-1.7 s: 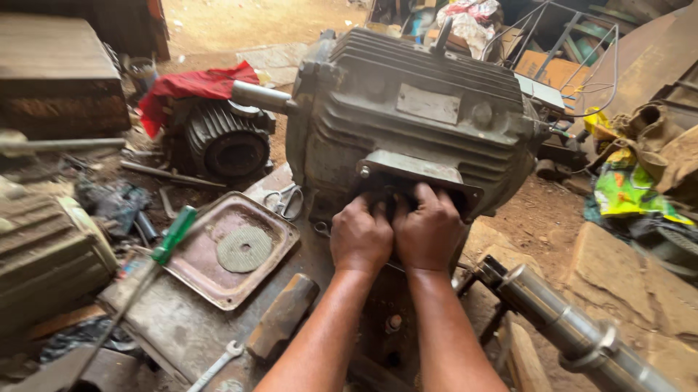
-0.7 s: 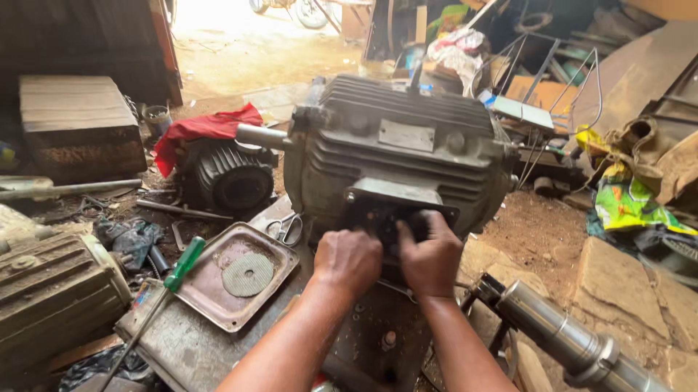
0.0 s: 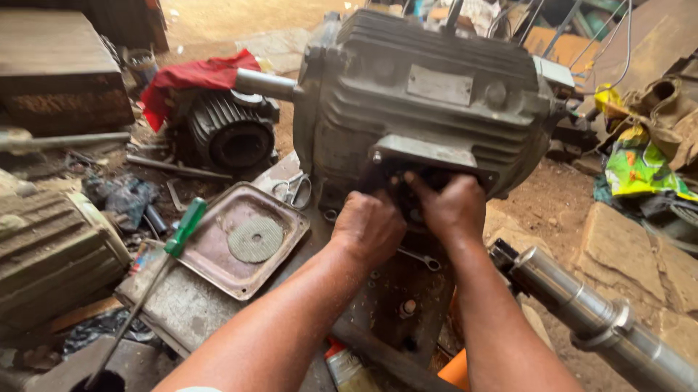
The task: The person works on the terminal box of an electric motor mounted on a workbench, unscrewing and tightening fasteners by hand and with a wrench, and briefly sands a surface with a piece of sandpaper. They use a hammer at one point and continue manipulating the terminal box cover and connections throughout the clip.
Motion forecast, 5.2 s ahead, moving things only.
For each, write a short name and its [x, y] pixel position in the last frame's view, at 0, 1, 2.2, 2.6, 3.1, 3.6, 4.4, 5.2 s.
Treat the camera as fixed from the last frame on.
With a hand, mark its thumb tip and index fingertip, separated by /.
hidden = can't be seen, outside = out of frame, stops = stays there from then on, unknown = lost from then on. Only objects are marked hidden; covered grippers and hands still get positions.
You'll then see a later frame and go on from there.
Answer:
left hand: [389, 225]/[382, 222] [378, 218]/[385, 189] [347, 223]/[336, 218] [387, 196]/[352, 139] [389, 184]/[368, 133] [388, 186]/[359, 133] [393, 179]/[355, 147] [392, 186]/[359, 151]
right hand: [406, 178]/[438, 191] [388, 278]/[380, 265] [376, 284]/[379, 274] [413, 190]/[415, 182] [403, 186]/[410, 179] [402, 183]/[415, 179] [402, 183]/[413, 179] [412, 289]/[408, 275]

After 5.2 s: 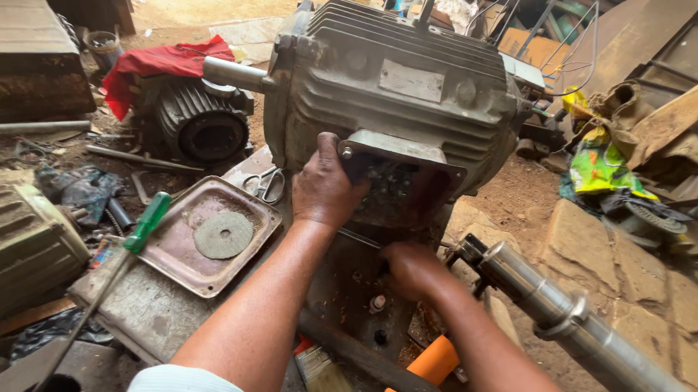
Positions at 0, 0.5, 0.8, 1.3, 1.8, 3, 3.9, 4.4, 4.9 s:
left hand: [367, 181]/[334, 144] [368, 180]/[337, 142] [368, 180]/[338, 141] [363, 178]/[337, 144] [360, 180]/[342, 180] [354, 181]/[347, 185] [353, 179]/[352, 185] [362, 178]/[355, 183] [365, 181]/[360, 179]
right hand: [385, 283]/[382, 269] [384, 230]/[386, 224] [378, 183]/[385, 176] [375, 177]/[384, 170] [374, 177]/[387, 176] [393, 193]/[405, 195] [380, 187]/[377, 178] [389, 194]/[379, 175] [391, 190]/[381, 173]

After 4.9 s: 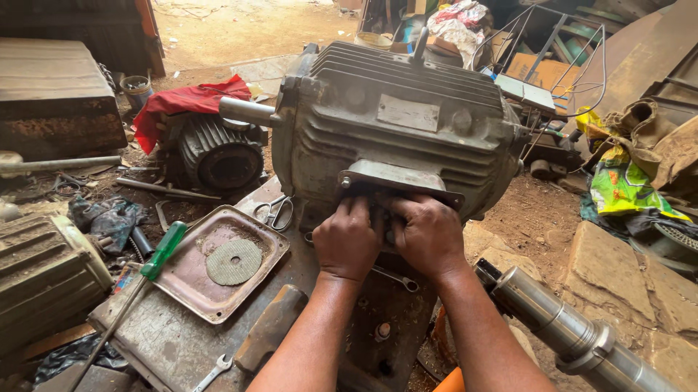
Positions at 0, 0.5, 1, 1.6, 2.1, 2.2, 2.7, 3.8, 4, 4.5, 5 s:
left hand: [369, 209]/[365, 206] [369, 209]/[361, 205] [361, 209]/[361, 207] [372, 203]/[360, 209] [367, 206]/[364, 203] [371, 205]/[361, 205] [371, 205]/[365, 204] [363, 209]/[355, 214] [359, 209]/[356, 213] [360, 234]/[349, 234] [380, 220]/[359, 221]
right hand: [395, 217]/[385, 201] [401, 213]/[401, 200] [386, 222]/[379, 204] [386, 222]/[381, 204] [386, 225]/[382, 204] [386, 224]/[381, 203] [391, 228]/[387, 205] [402, 295]/[409, 276] [404, 294]/[409, 277] [400, 276]/[406, 264] [395, 266]/[400, 255]

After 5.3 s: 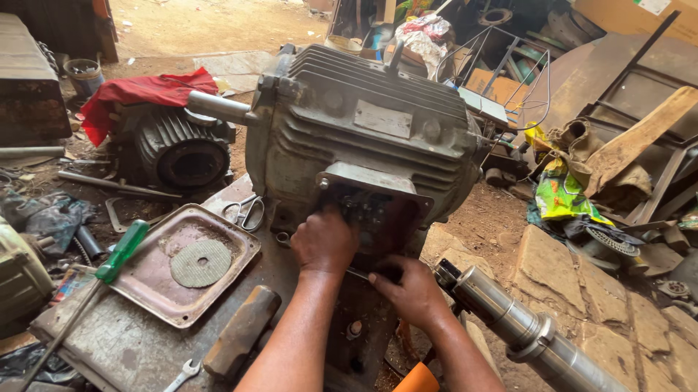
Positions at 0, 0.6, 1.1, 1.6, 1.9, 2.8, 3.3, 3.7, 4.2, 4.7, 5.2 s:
left hand: [353, 221]/[334, 224] [348, 237]/[338, 236] [349, 238]/[333, 225] [352, 226]/[327, 217] [347, 216]/[330, 221] [345, 218]/[327, 216] [347, 221]/[327, 226] [339, 211]/[332, 221] [342, 214]/[334, 218] [330, 214]/[338, 230] [339, 256]/[322, 256]
right hand: [370, 278]/[375, 269] [371, 286]/[375, 276] [372, 287]/[377, 276] [370, 287]/[377, 275] [366, 289]/[375, 276] [367, 291]/[375, 280] [364, 292]/[373, 281] stops

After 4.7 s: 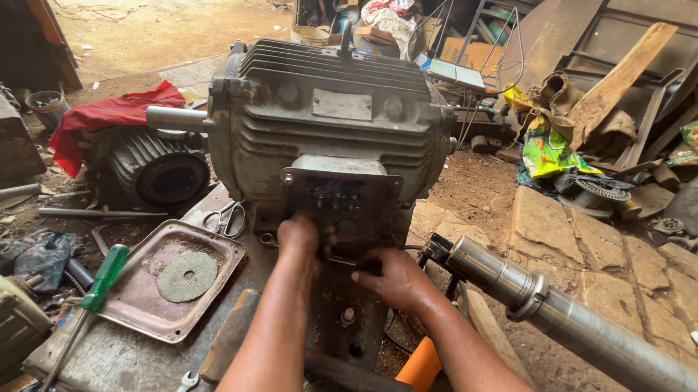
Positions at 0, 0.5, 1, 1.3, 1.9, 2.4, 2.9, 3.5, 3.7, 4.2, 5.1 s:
left hand: [312, 207]/[323, 221] [326, 247]/[310, 250] [335, 204]/[338, 208] [326, 223]/[324, 216] [342, 221]/[345, 214] [343, 219]/[344, 214] [335, 203]/[338, 206] [340, 200]/[328, 196] [334, 204]/[336, 205] [337, 203]/[335, 204] [330, 258]/[315, 258]

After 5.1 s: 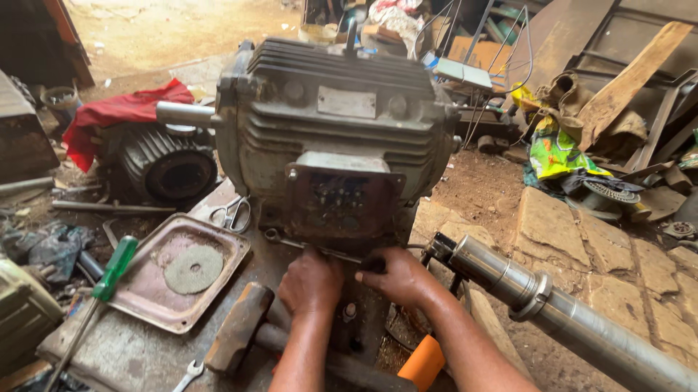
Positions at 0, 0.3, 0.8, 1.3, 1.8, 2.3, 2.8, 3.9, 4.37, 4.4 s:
left hand: [333, 255]/[318, 254] [348, 215]/[332, 217] [348, 211]/[333, 218] [347, 216]/[331, 213] [351, 209]/[332, 210] [321, 269]/[312, 273] [354, 227]/[342, 220] [365, 223]/[349, 218] stops
right hand: [359, 278]/[366, 265] [366, 283]/[372, 266] [367, 284]/[374, 272] [369, 284]/[376, 272] [366, 284]/[376, 275] [359, 276]/[365, 265] [362, 279]/[367, 267] [372, 282]/[373, 269] stops

